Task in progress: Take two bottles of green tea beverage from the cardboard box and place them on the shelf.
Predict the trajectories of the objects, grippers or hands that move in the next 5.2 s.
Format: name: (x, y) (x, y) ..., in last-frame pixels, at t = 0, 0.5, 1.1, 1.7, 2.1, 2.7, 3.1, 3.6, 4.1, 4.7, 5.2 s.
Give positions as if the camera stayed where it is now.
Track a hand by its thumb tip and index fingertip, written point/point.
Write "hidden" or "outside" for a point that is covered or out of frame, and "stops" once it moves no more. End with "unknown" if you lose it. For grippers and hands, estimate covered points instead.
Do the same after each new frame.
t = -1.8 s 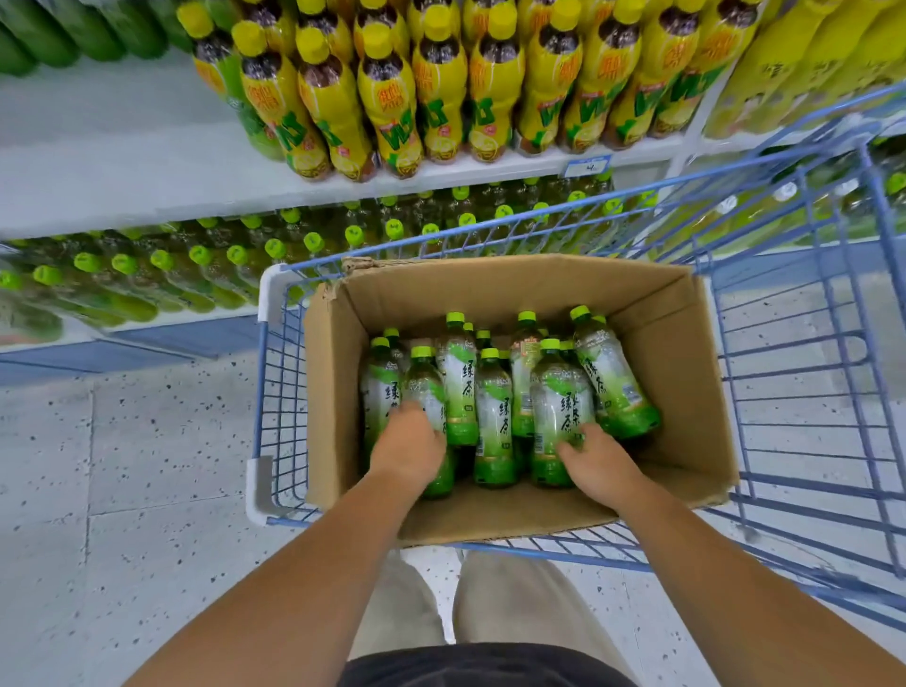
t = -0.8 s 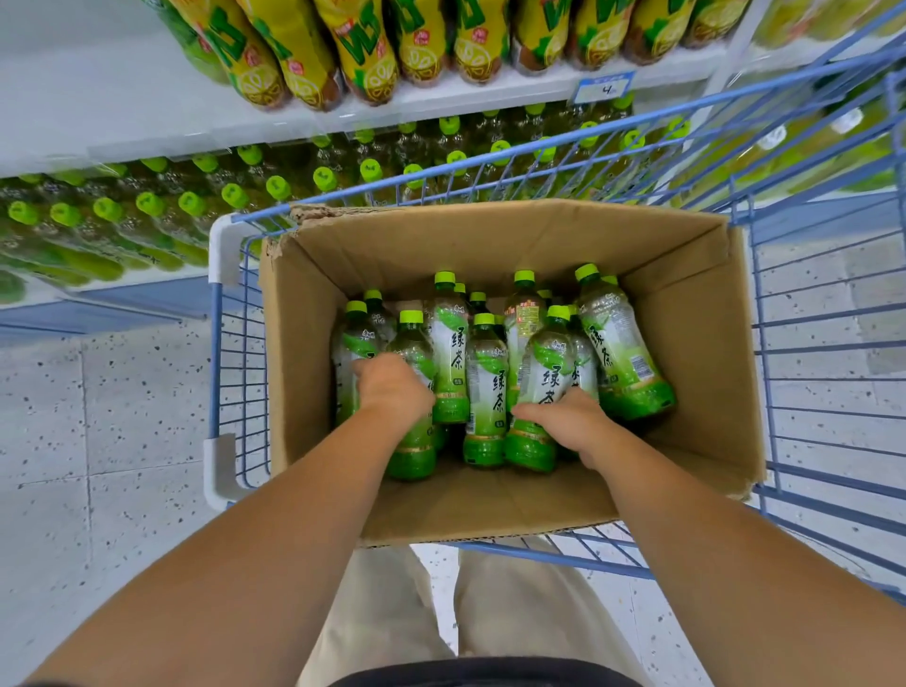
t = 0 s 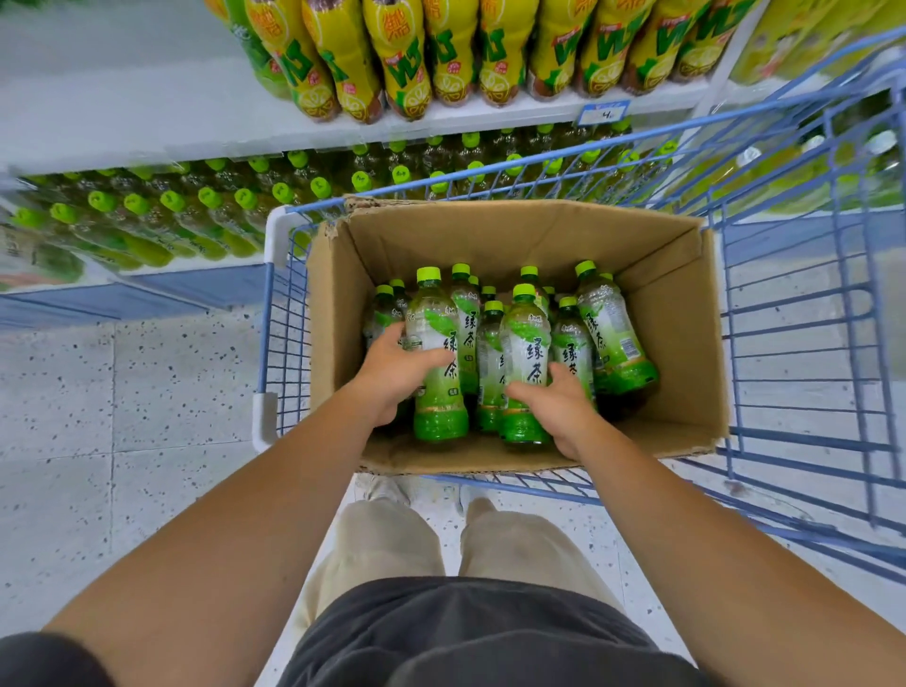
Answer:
green tea bottle: (435, 354) (403, 345) (51, 370) outside outside outside outside outside outside outside outside
green tea bottle: (525, 365) (513, 349) (234, 337) outside outside outside outside outside outside outside outside
left hand: (455, 351)/(430, 326) (421, 333)/(406, 303) (85, 363)/(63, 303) outside outside outside outside outside outside outside outside
right hand: (507, 386)/(543, 365) (490, 381)/(508, 358) (231, 375)/(251, 334) outside outside outside outside outside (2, 111)/outside outside/(1, 9) outside

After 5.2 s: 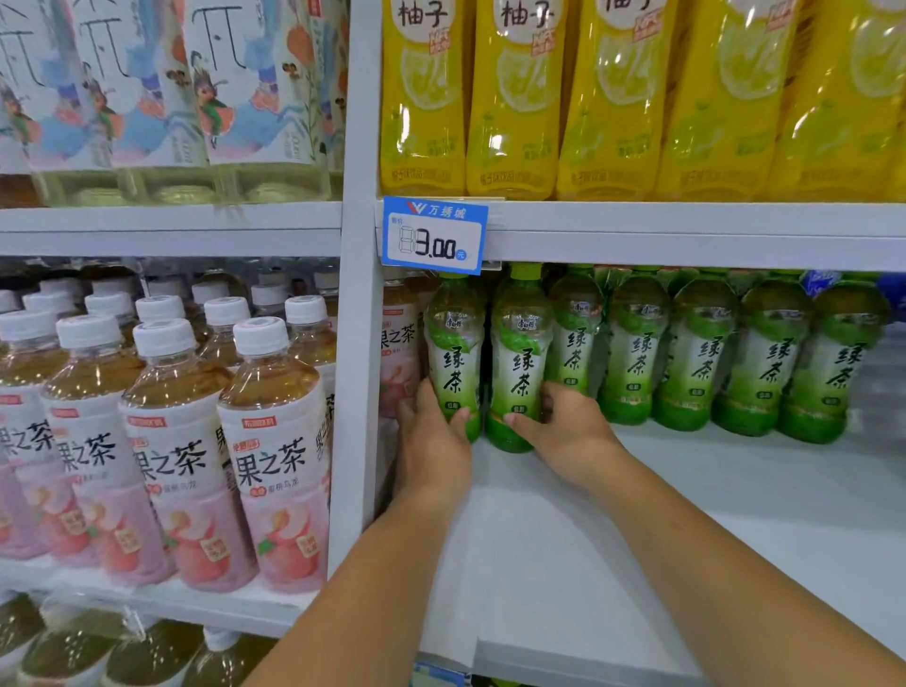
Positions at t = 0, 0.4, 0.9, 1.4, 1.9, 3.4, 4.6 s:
green tea bottle: (454, 357) (456, 356) (455, 353) (464, 373) stops
left hand: (460, 408)/(440, 383) (462, 404)/(448, 399) (463, 412)/(453, 401) (512, 446)/(489, 427) (605, 530)/(549, 522) unknown
right hand: (505, 413)/(521, 400) (505, 410)/(520, 402) (519, 408)/(533, 397) (558, 439)/(563, 424) (758, 571)/(721, 562) unknown

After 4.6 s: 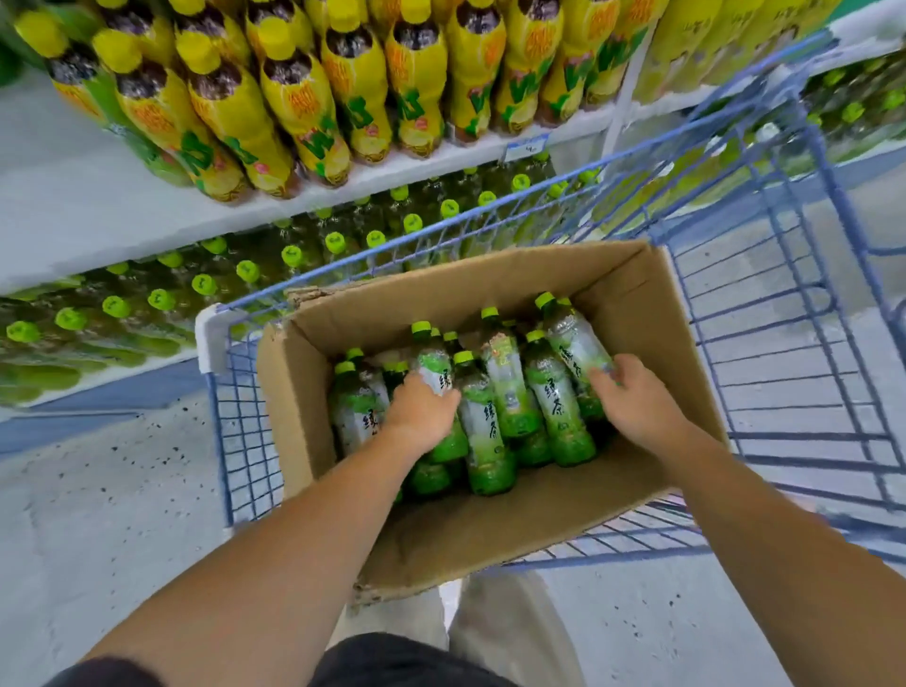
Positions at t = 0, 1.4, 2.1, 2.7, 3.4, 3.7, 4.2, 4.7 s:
green tea bottle: (437, 392) (474, 424) (284, 500) outside outside outside outside outside
green tea bottle: (580, 356) (602, 409) (426, 470) outside outside outside outside outside
left hand: (452, 386)/(412, 374) (505, 446)/(469, 424) (332, 527)/(308, 463) outside outside outside outside outside
right hand: (588, 367)/(601, 367) (567, 434)/(575, 396) (386, 493)/(395, 433) outside outside outside outside outside

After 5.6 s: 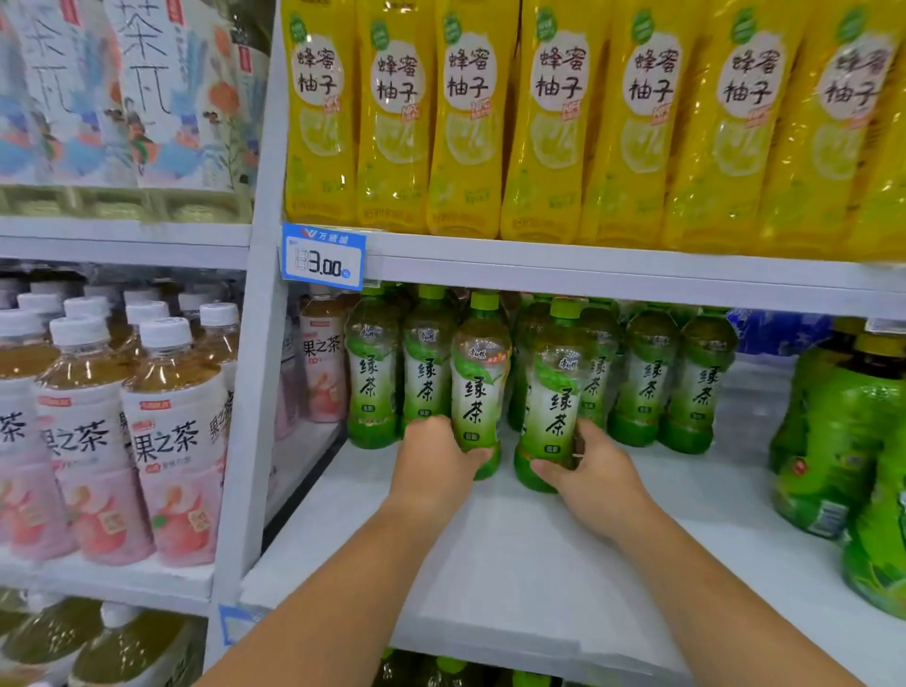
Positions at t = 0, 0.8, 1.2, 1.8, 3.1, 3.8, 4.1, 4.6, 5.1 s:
green tea bottle: (478, 385) (481, 377) (482, 373) (484, 372) (485, 409) stops
green tea bottle: (553, 397) (540, 383) (539, 379) (538, 380) (543, 410) stops
left hand: (490, 447)/(468, 447) (494, 424)/(461, 426) (487, 421)/(463, 425) (489, 420)/(468, 426) (566, 532)/(543, 549) unknown
right hand: (532, 461)/(550, 427) (521, 436)/(535, 425) (519, 431)/(537, 427) (550, 421)/(552, 430) (718, 576)/(679, 585) unknown

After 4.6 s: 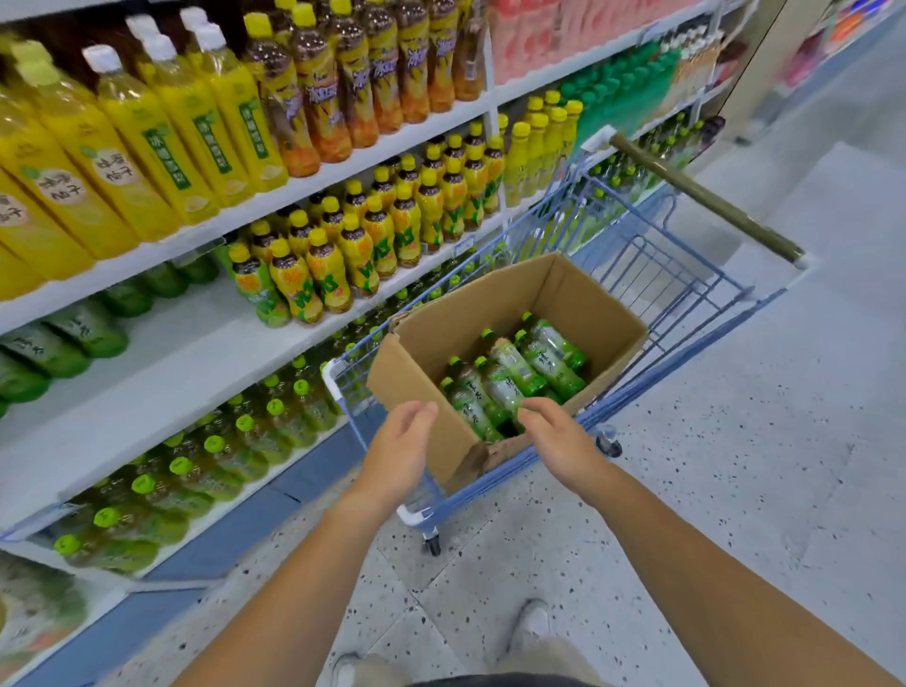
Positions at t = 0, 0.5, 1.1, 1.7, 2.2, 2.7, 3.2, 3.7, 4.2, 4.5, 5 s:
green tea bottle: (503, 391) (503, 391) (503, 391) (506, 399) (508, 371) (472, 355) (338, 414) (107, 463) (46, 417) (92, 395) (117, 370)
green tea bottle: (549, 365) (549, 365) (549, 365) (546, 364) (540, 345) (518, 316) (423, 335) (212, 370) (140, 354) (158, 350) (178, 344)
left hand: (436, 397)/(437, 399) (528, 351)/(509, 362) (514, 369)/(498, 384) (524, 391)/(498, 404) (523, 365)/(507, 367) (487, 349)/(473, 349) (354, 403)/(327, 399) (144, 449)/(105, 437) (77, 408)/(38, 400) (120, 394)/(87, 383) (142, 373)/(112, 361)
right hand: (523, 403)/(522, 396) (576, 344)/(574, 345) (551, 342)/(554, 348) (538, 371)/(549, 357) (531, 354)/(532, 344) (508, 331)/(509, 312) (392, 349)/(397, 314) (186, 391)/(196, 349) (119, 371)/(127, 342) (146, 364)/(150, 338) (167, 356)/(171, 332)

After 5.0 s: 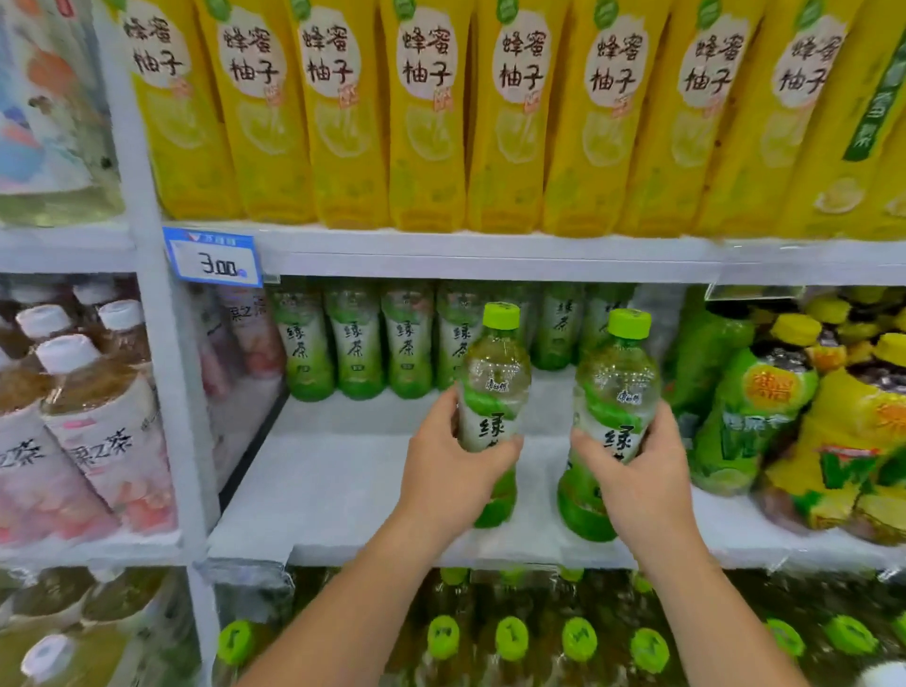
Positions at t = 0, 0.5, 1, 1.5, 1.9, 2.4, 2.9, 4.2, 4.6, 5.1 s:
green tea bottle: (491, 414) (493, 431) (516, 392) (520, 337) (519, 330) (516, 326) (515, 326) (521, 343) stops
green tea bottle: (609, 425) (611, 465) (590, 403) (577, 336) (568, 330) (565, 328) (565, 329) (571, 346) stops
left hand: (520, 439)/(498, 396) (518, 489)/(500, 410) (527, 446)/(511, 415) (523, 382)/(502, 371) (523, 376)/(503, 390) (519, 370)/(496, 372) (517, 376)/(496, 355) (543, 596)/(521, 554) outside unknown
right hand: (567, 434)/(605, 399) (576, 486)/(614, 429) (569, 441)/(590, 413) (561, 366)/(572, 348) (556, 359)/(564, 344) (552, 358)/(564, 347) (552, 368)/(560, 351) (710, 593)/(696, 556) unknown

